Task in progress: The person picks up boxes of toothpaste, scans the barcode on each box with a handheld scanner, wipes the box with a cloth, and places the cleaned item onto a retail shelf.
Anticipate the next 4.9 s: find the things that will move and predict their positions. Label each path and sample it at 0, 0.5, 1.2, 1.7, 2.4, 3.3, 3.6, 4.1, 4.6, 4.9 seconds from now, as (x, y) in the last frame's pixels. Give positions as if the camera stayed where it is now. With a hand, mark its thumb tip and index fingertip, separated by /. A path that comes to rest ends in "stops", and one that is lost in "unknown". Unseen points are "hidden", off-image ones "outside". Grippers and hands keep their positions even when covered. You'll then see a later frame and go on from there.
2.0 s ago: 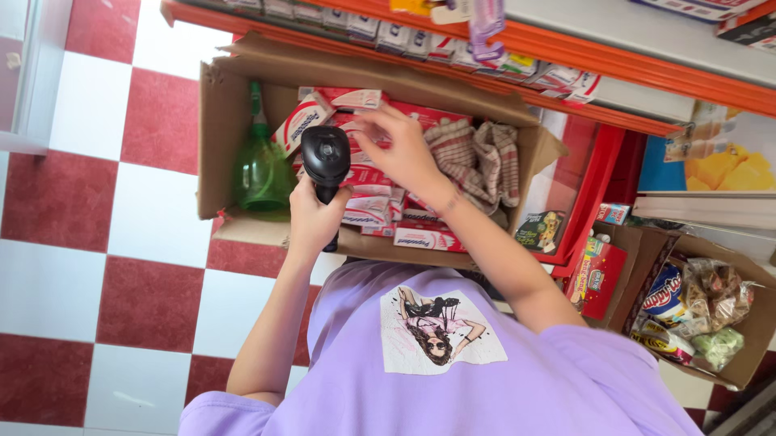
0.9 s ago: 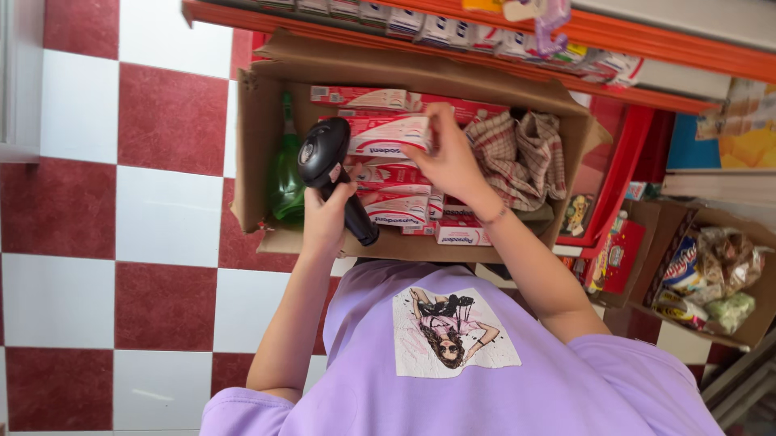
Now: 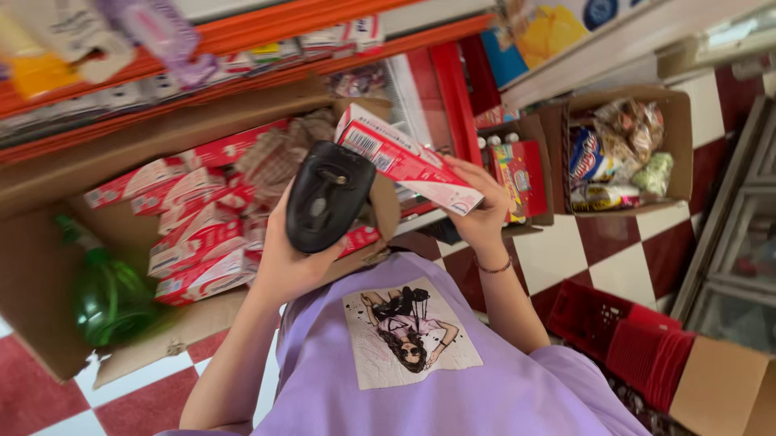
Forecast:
black handheld barcode scanner: (329, 200) (427, 186) (262, 210) (259, 200) (289, 197) stops
red and white Pepsodent toothpaste box: (409, 160) (459, 156) (483, 181) (448, 197) (450, 208) (535, 208) (495, 270) (554, 207) (552, 202) (533, 215)
olive green cloth: (365, 222) (365, 222) (365, 222) (365, 222) (369, 180) (551, 227) (587, 187) (562, 253) (530, 246) (443, 182)
left hand: (339, 239)/(325, 180) (410, 227)/(413, 193) (292, 226)/(207, 200) (285, 216)/(239, 193) (345, 207)/(337, 183) (518, 254)/(531, 213) (557, 229)/(582, 187) (521, 267)/(548, 245) (484, 260)/(516, 245) (420, 155)/(435, 149)
right hand: (432, 200)/(450, 166) (471, 197)/(497, 164) (540, 164)/(514, 142) (476, 155)/(433, 151) (477, 183)/(441, 184) (554, 216)/(532, 192) (520, 226)/(505, 202) (577, 223)/(565, 187) (585, 206)/(560, 178) (540, 208)/(552, 176)

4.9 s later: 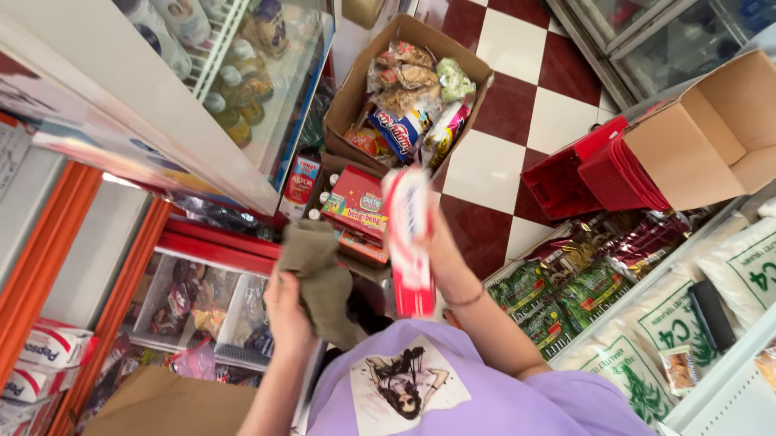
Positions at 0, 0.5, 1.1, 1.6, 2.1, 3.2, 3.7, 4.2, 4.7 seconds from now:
red and white Pepsodent toothpaste box: (411, 242) (386, 303) (427, 219) (387, 301) (400, 203) (326, 226) (301, 264) (305, 286) (318, 329)
olive green cloth: (319, 279) (357, 249) (399, 307) (352, 255) (423, 271) (348, 366) (255, 394) (266, 428) (266, 428)
red and beige checkered cloth: (175, 421) (175, 421) (175, 421) (175, 421) (175, 421) (175, 421) (175, 421) (187, 376) (191, 400)
left hand: (287, 269)/(299, 248) (360, 264)/(352, 235) (379, 322)/(385, 295) (374, 271)/(344, 234) (418, 292)/(417, 271) (354, 380)/(348, 364) (278, 385)/(251, 372) (215, 359)/(184, 352) (289, 333)/(235, 329)
right hand: (409, 236)/(409, 186) (367, 291)/(356, 259) (446, 207)/(441, 185) (385, 263)/(361, 259) (408, 228)/(379, 214) (340, 211)/(285, 206) (301, 241)/(270, 252) (303, 272)/(275, 269) (295, 294)/(268, 253)

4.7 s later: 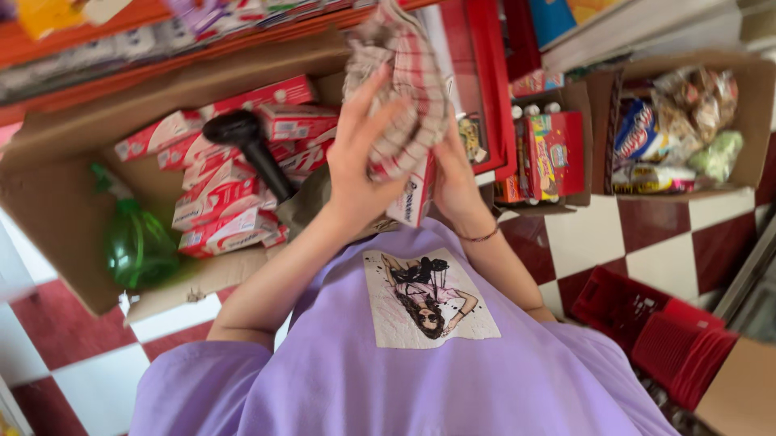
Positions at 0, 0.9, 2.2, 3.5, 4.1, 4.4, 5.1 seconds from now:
black handheld barcode scanner: (246, 139) (246, 139) (246, 139) (246, 139) (246, 139) (259, 139) (269, 138)
red and white Pepsodent toothpaste box: (416, 182) (531, 171) (612, 144) (545, 56) (417, 183) (411, 170) (416, 135)
red and beige checkered cloth: (398, 91) (553, 158) (534, 203) (513, 170) (308, 111) (335, 128) (335, 128)
left hand: (415, 155)/(398, 102) (510, 210)/(536, 153) (531, 238)/(528, 186) (527, 213)/(512, 177) (327, 118)/(287, 90) (288, 127)/(258, 121) (291, 161)/(228, 128)
right hand: (436, 134)/(437, 84) (549, 167)/(542, 125) (658, 157)/(601, 125) (562, 84)/(512, 56) (429, 158)/(406, 153) (430, 142)/(397, 139) (447, 109)/(400, 110)

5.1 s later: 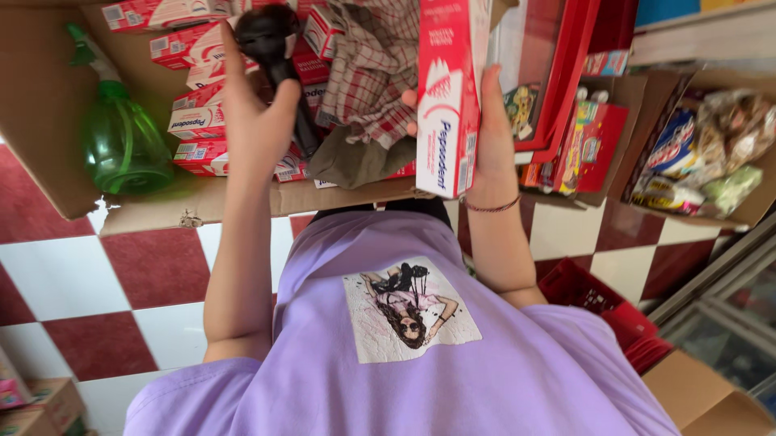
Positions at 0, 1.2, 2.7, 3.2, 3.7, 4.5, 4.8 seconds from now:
black handheld barcode scanner: (272, 51) (430, 88) (457, 170) (435, 51) outside outside (376, 4)
red and white Pepsodent toothpaste box: (451, 91) (520, 19) (502, 30) outside outside outside outside
left hand: (292, 86)/(218, 25) (430, 156)/(434, 117) (468, 206)/(441, 113) (444, 114)/(429, 24) (408, 75)/(398, 36) (415, 71)/(408, 37) (417, 86)/(405, 47)
right hand: (498, 69)/(439, 56) (481, 86)/(538, 7) (505, 62)/(518, 15) outside outside outside outside

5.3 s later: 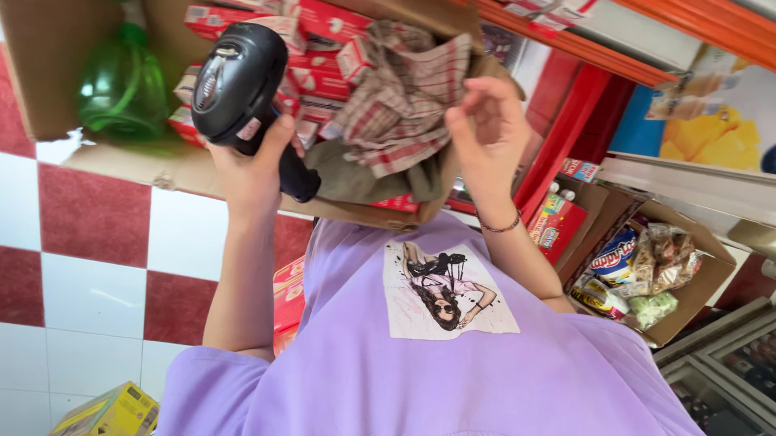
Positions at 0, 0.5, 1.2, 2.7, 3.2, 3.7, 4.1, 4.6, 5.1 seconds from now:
black handheld barcode scanner: (245, 94) (142, 146) (134, 130) (498, 200) (491, 180) (489, 186) (503, 148) (522, 160) (487, 135)
red and white Pepsodent toothpaste box: hidden (240, 89) (280, 109) (603, 146) (582, 140) (581, 137) (529, 173) (535, 185) (531, 157)
left hand: (296, 121)/(276, 96) (174, 164)/(173, 161) (151, 162)/(118, 112) (496, 244)/(509, 194) (499, 216)/(513, 171) (495, 225)/(507, 176) (513, 186)/(519, 153) (515, 205)/(524, 176) (485, 187)/(515, 129)
right hand: (449, 108)/(474, 80) (250, 137)/(251, 91) (336, 149)/(345, 136) (565, 164)/(583, 138) (593, 158)/(562, 139) (556, 189)/(600, 149) (521, 222)/(549, 174) (529, 216)/(526, 185) (563, 210)/(541, 185)

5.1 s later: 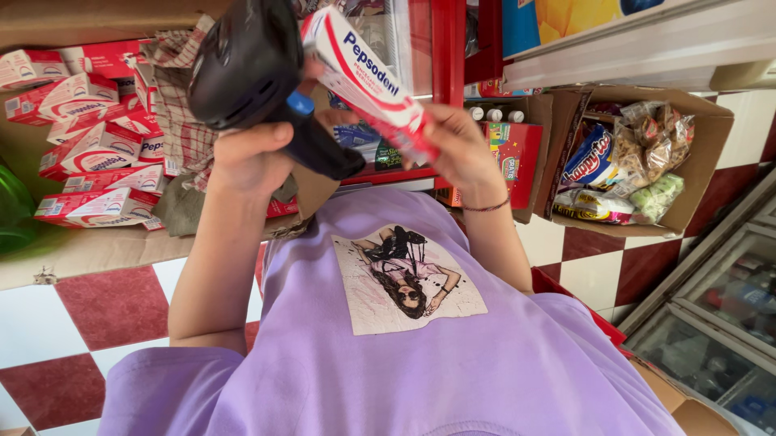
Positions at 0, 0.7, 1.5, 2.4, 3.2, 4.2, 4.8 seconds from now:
black handheld barcode scanner: (255, 75) (339, 155) (314, 121) (304, 99) (220, 96) (40, 203) (6, 177)
red and white Pepsodent toothpaste box: (367, 85) (406, 94) (403, 32) outside hidden hidden hidden
red and white Pepsodent toothpaste box: (145, 87) (145, 87) (145, 87) (145, 87) (145, 87) (156, 101) (162, 162)
left hand: (288, 134)/(292, 57) (364, 205)/(359, 101) (350, 156)/(339, 127) (340, 132)/(329, 93) (265, 126)/(257, 97) (71, 213)/(64, 196) (33, 219)/(43, 162)
right hand: (426, 130)/(400, 112) (427, 42)/(406, 53) (406, 71)/(408, 31) outside outside (179, 124)/(167, 79) (218, 204)/(237, 154)

